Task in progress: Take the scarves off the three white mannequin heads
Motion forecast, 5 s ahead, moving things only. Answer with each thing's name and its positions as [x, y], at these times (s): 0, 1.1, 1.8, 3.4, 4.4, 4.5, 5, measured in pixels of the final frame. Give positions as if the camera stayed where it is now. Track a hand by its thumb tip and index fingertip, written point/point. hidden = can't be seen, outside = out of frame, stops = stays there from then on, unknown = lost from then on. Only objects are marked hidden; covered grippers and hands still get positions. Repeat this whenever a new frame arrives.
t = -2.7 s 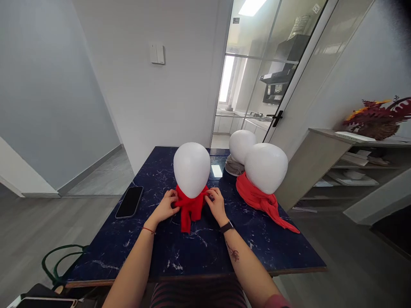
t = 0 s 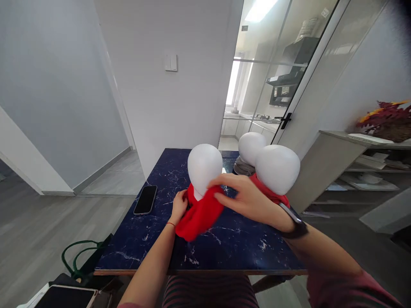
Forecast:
bright red scarf: [199, 214] [179, 145] [211, 217] [191, 193] [209, 219] [209, 219] [208, 226]
right hand: [216, 192]/[207, 191] [212, 85]/[208, 80] [239, 210]/[228, 188] [204, 149]/[200, 145] [221, 242]/[208, 221] [220, 241]/[208, 220] [228, 200]/[226, 200]

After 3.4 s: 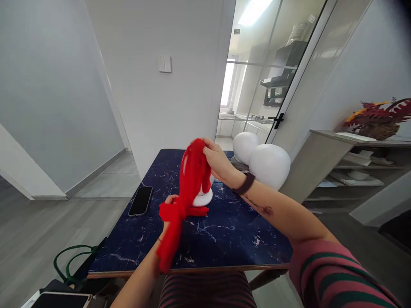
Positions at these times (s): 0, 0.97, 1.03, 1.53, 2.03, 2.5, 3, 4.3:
white mannequin head: [205, 193] [205, 193] [205, 193] [198, 171] [189, 159] [168, 141] [170, 144] [171, 144]
bright red scarf: [186, 192] [205, 218] [205, 219] [204, 225] [204, 225] [204, 225] [204, 225] [203, 176]
left hand: [187, 207]/[187, 203] [211, 246]/[208, 219] [210, 243]/[208, 218] [203, 198]/[191, 184] [196, 181]/[188, 173] [176, 159]/[164, 152] [175, 164]/[165, 158] [196, 197]/[193, 189]
right hand: [197, 148]/[192, 145] [216, 240]/[204, 220] [215, 239]/[203, 219] [223, 199]/[221, 199] [220, 202]/[218, 203] [218, 201]/[216, 204] [218, 201]/[216, 203] [203, 178]/[203, 174]

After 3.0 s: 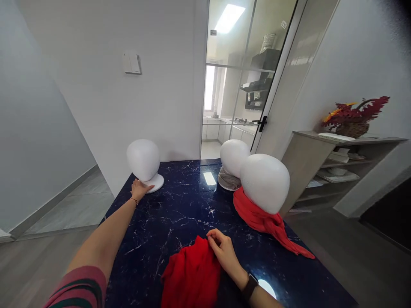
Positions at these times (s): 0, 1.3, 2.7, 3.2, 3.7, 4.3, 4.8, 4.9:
bright red scarf: [191, 275] [187, 201] [170, 184] stops
white mannequin head: [265, 183] [265, 183] [265, 183] [264, 182] [265, 190] [205, 209] [195, 214] [195, 216]
coral red scarf: [263, 221] [263, 221] [256, 215] [261, 220] [264, 233] [211, 273] [201, 276] [202, 279]
left hand: [153, 185]/[139, 179] [178, 237]/[175, 222] [223, 249]/[221, 226] [257, 215]/[239, 197] [258, 226]/[242, 205] [201, 249]/[186, 226] [190, 256]/[176, 234] [187, 266]/[173, 246]
right hand: [208, 237]/[206, 239] [187, 204]/[188, 197] [267, 217]/[269, 212] [268, 218]/[267, 213] [272, 233]/[270, 218] [218, 265]/[220, 242] [206, 272]/[208, 253] [210, 277]/[211, 261]

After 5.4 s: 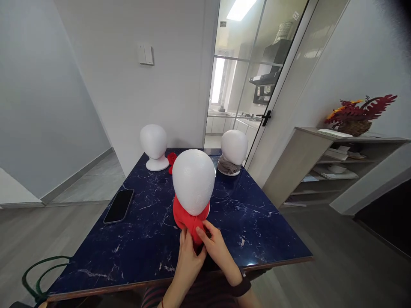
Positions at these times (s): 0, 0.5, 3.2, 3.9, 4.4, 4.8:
white mannequin head: [193, 181] [193, 181] [196, 184] [148, 159] [147, 161] [146, 162]
coral red scarf: [191, 222] [188, 223] [187, 181] stops
left hand: [204, 242]/[198, 225] [192, 232]/[192, 227] [178, 203]/[185, 189] [161, 188]/[155, 173] unknown
right hand: [197, 227]/[196, 231] [202, 229]/[196, 227] [207, 202]/[204, 189] [209, 222]/[207, 203] [216, 233]/[212, 227] [216, 233]/[212, 229]

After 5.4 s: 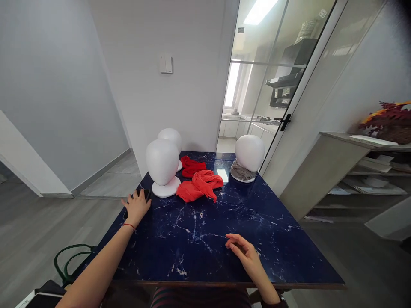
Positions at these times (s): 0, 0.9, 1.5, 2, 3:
black smartphone: [143, 197] [126, 211] [132, 205] stops
left hand: [149, 199]/[143, 190] [154, 198]/[147, 189] [169, 195]/[156, 186] [170, 195]/[154, 184] [159, 191]/[150, 186]
right hand: [230, 242]/[225, 237] [230, 241]/[225, 237] [250, 183]/[255, 181] [244, 167]/[262, 161] [249, 160]/[260, 160]

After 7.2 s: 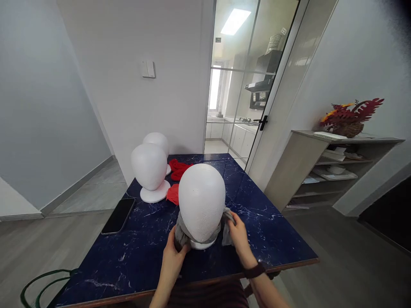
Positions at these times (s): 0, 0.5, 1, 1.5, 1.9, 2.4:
gray scarf: [182, 235] [183, 230] [180, 206] [173, 260] [214, 266] [235, 244]
left hand: [187, 241]/[179, 224] [172, 230]/[175, 218] [185, 195]/[185, 192] [172, 281]/[163, 280] outside/[227, 294] [170, 239]/[175, 223]
right hand: [227, 218]/[225, 211] [205, 170]/[204, 168] [188, 158]/[185, 157] [230, 198]/[229, 208] unknown

